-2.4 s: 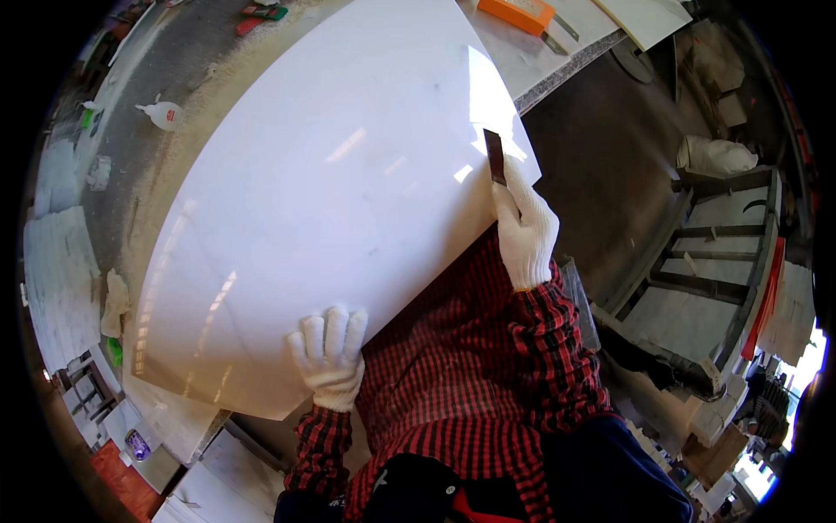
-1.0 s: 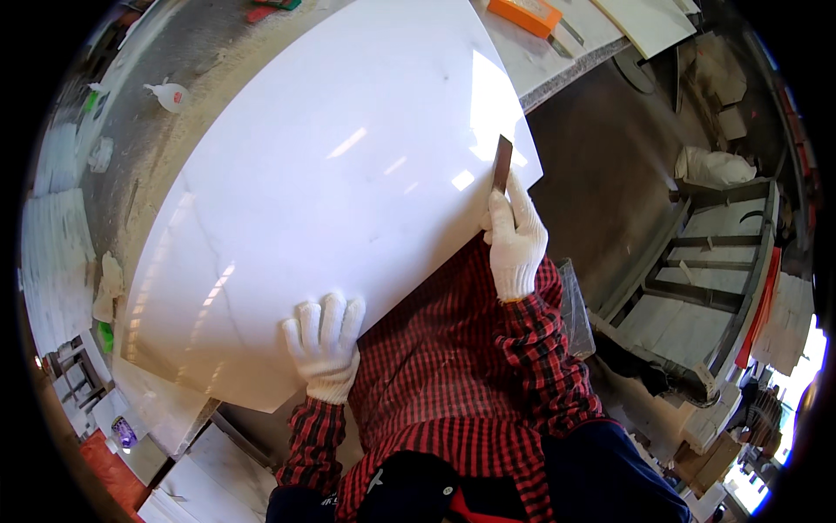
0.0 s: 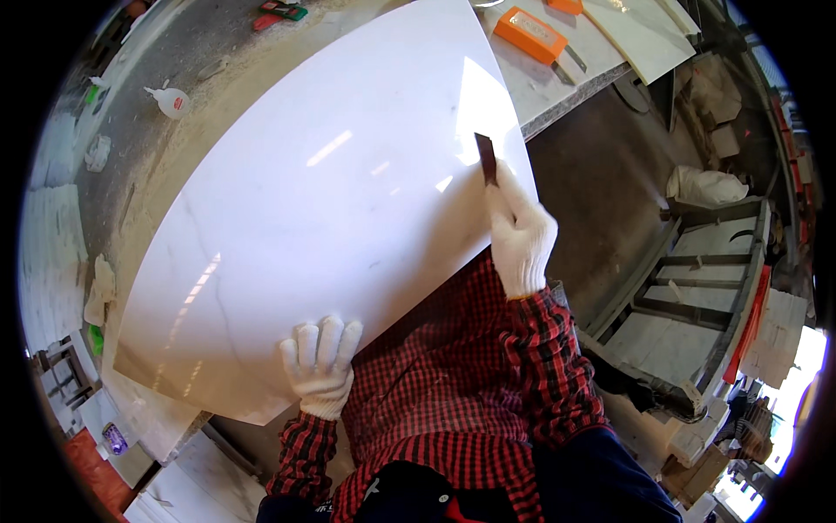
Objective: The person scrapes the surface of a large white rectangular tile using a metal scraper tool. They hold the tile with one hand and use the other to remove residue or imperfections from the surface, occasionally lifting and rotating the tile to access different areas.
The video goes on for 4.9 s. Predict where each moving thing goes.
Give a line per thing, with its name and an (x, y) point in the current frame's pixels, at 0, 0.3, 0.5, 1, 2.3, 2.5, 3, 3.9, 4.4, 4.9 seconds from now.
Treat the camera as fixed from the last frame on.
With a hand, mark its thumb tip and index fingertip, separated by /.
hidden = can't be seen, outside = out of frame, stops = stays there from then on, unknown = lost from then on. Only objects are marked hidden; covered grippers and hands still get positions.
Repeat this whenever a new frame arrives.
flat metal scraper blade: (487, 158) (445, 197) (474, 175) (499, 131) (415, 308) (422, 299) (599, 181) (565, 154) (557, 148) (544, 145)
left hand: (339, 339)/(348, 328) (339, 336)/(345, 327) (339, 335)/(345, 327) (341, 338)/(350, 329) (340, 346)/(350, 324) (340, 348)/(349, 330) (341, 350)/(349, 330) (161, 347)/(125, 347) (137, 358)/(133, 346) (138, 375)/(124, 366)
right hand: (497, 186)/(507, 158) (464, 225)/(468, 191) (479, 214)/(487, 182) (500, 172)/(506, 141) (437, 331)/(431, 305) (445, 322)/(440, 297) (586, 199)/(575, 194) (553, 166)/(540, 165) (544, 158)/(532, 164) (539, 157)/(521, 156)

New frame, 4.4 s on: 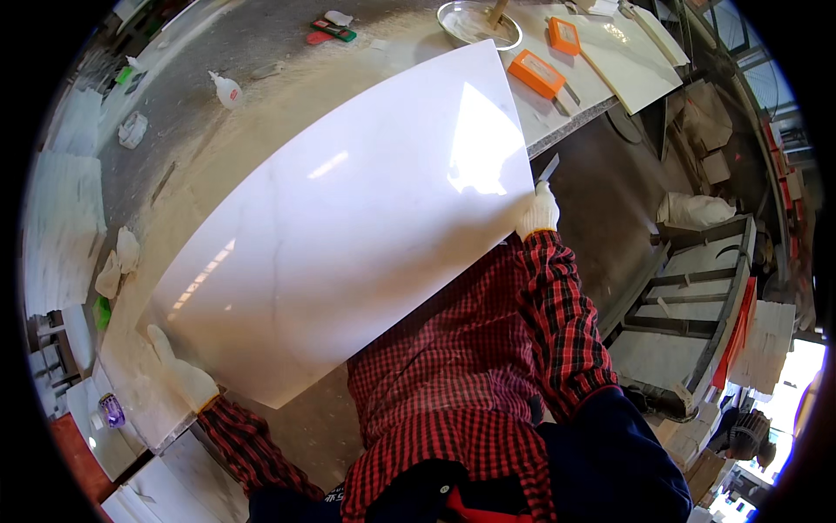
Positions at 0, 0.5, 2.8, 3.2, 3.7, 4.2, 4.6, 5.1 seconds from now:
large white marble tile: (353, 222) (357, 217) (327, 232) (330, 226) (327, 238) (341, 225) (344, 232) (357, 245)
flat metal scraper blade: (547, 170) (537, 167) (578, 253) (580, 256) (582, 250) (578, 244) (585, 208) (508, 35)
left hand: (152, 333)/(147, 323) (151, 349)/(136, 340) (147, 294)/(154, 279) (149, 286)/(159, 276) (156, 287)/(167, 273) (154, 302)/(155, 288) (156, 314)/(158, 301) (161, 331)/(156, 323)
right hand: (536, 179)/(526, 185) (531, 178)/(516, 177) (573, 269)/(565, 265) (574, 271)/(565, 265) (577, 265)/(569, 259) (574, 260)/(566, 254) (582, 226)/(574, 221) (533, 45)/(531, 43)

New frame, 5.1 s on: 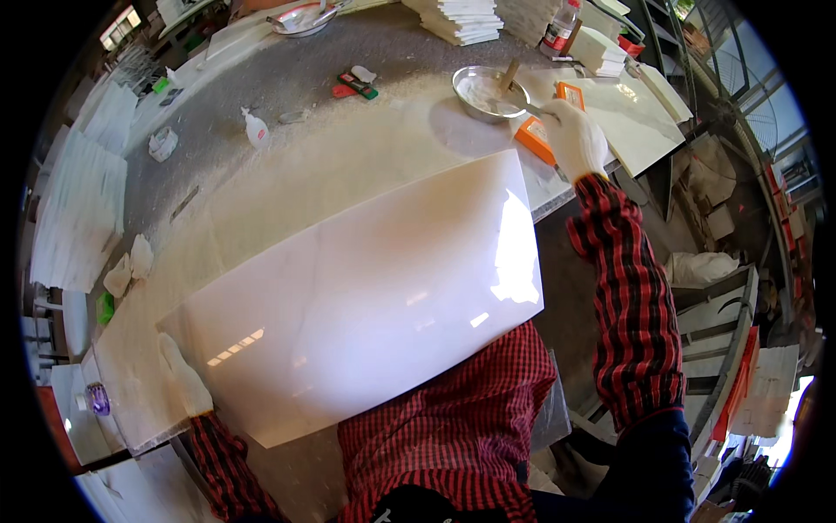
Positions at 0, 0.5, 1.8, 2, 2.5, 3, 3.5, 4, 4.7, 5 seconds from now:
large white marble tile: (366, 298) (370, 304) (387, 324) (384, 328) (391, 343) (387, 357) (396, 349) (426, 340) (434, 355) (429, 359)
flat metal scraper blade: (525, 106) (507, 114) stops
left hand: (164, 340)/(159, 331) (156, 350)/(147, 341) (152, 412)/(153, 397) (156, 426)/(157, 412) (153, 436)/(153, 417) (151, 449)/(157, 422) (153, 438)/(146, 419) (162, 436)/(167, 412) (174, 433)/(190, 417) (174, 429)/(191, 414)
right hand: (548, 116)/(547, 113) (540, 122)/(535, 110) (535, 258)/(522, 275) (533, 260)/(518, 278) (540, 276)/(516, 279) (548, 289)/(523, 290) (551, 284)/(527, 283) (622, 272)/(585, 236) (598, 248)/(595, 243) (620, 241)/(597, 247)

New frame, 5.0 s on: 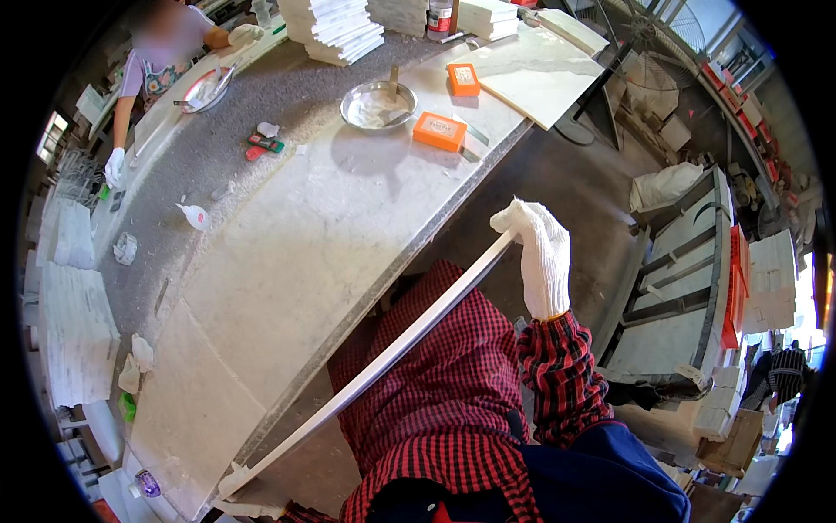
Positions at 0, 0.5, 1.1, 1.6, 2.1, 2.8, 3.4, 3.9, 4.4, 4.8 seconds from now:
large white marble tile: (385, 362) (379, 349) (326, 356) (290, 367) (288, 367) (278, 366) (275, 359) (278, 346) (271, 343) (274, 338)
left hand: (216, 483)/(226, 467) (218, 483)/(221, 465) (209, 495)/(209, 480) (241, 509)/(254, 497) (241, 497)/(250, 488) (219, 294)/(189, 267) (234, 236)/(225, 207) (236, 231)/(230, 213) (232, 233)/(227, 216) (232, 238)/(227, 218)
right hand: (518, 208)/(502, 219) (525, 194)/(489, 218) (405, 192)/(405, 210) (265, 230)/(303, 242) (266, 233)/(303, 241) (268, 242)/(286, 239) (272, 247)/(292, 244) (388, 142)/(401, 112) (404, 115)/(411, 114) (427, 100)/(435, 104)

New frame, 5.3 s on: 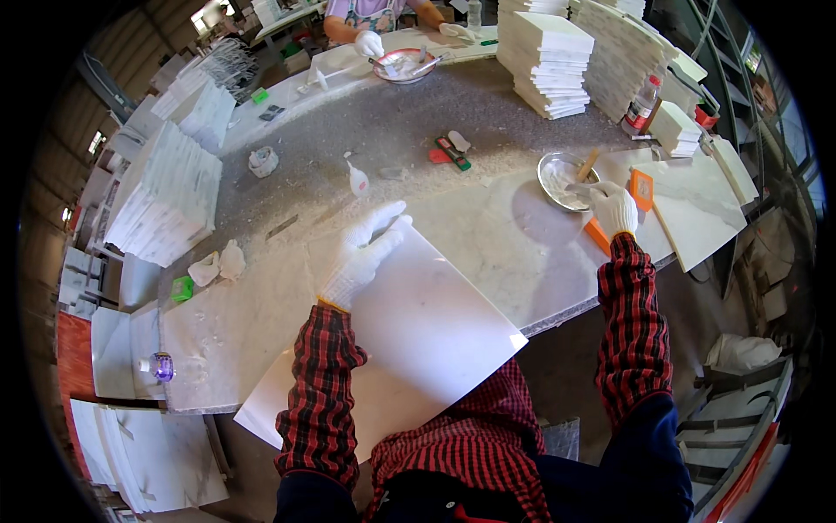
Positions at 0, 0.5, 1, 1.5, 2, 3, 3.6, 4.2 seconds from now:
flat metal scraper blade: (580, 190) (573, 190) (529, 186) (439, 204) (434, 205) (430, 205) (516, 180) (576, 189)
right hand: (595, 189)/(593, 188) (588, 189)/(585, 189) (549, 185)/(542, 192) (466, 196)/(459, 200) (460, 197)/(454, 197) (459, 195)/(453, 193) (547, 183)/(542, 178) (590, 197)/(594, 187)

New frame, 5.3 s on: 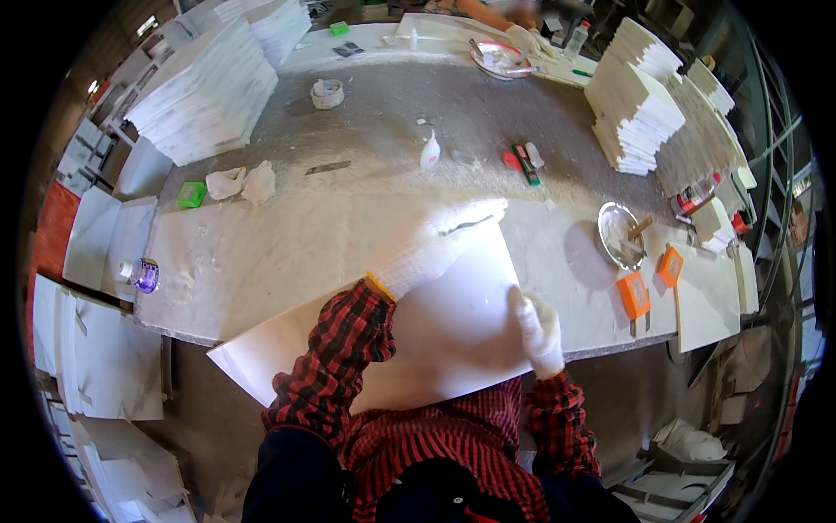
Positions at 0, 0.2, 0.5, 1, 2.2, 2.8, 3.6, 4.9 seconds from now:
large white marble tile: (405, 324) (406, 328) (405, 316) (424, 308) (412, 316) stops
small white glue bottle: (430, 152) (430, 152) (430, 152) (434, 150) (546, 226) (542, 225) (544, 225) (515, 175)
left hand: (485, 230)/(497, 209) (484, 232)/(496, 211) (479, 239)/(494, 208) (474, 240)/(488, 209) (450, 211)/(445, 166) unknown
right hand: (522, 296)/(514, 299) (521, 237)/(513, 234) (455, 174)/(461, 152) (432, 164)/(434, 151) (555, 219)/(547, 228) (551, 214)/(550, 227) (553, 218)/(556, 231) (505, 175)/(512, 177)

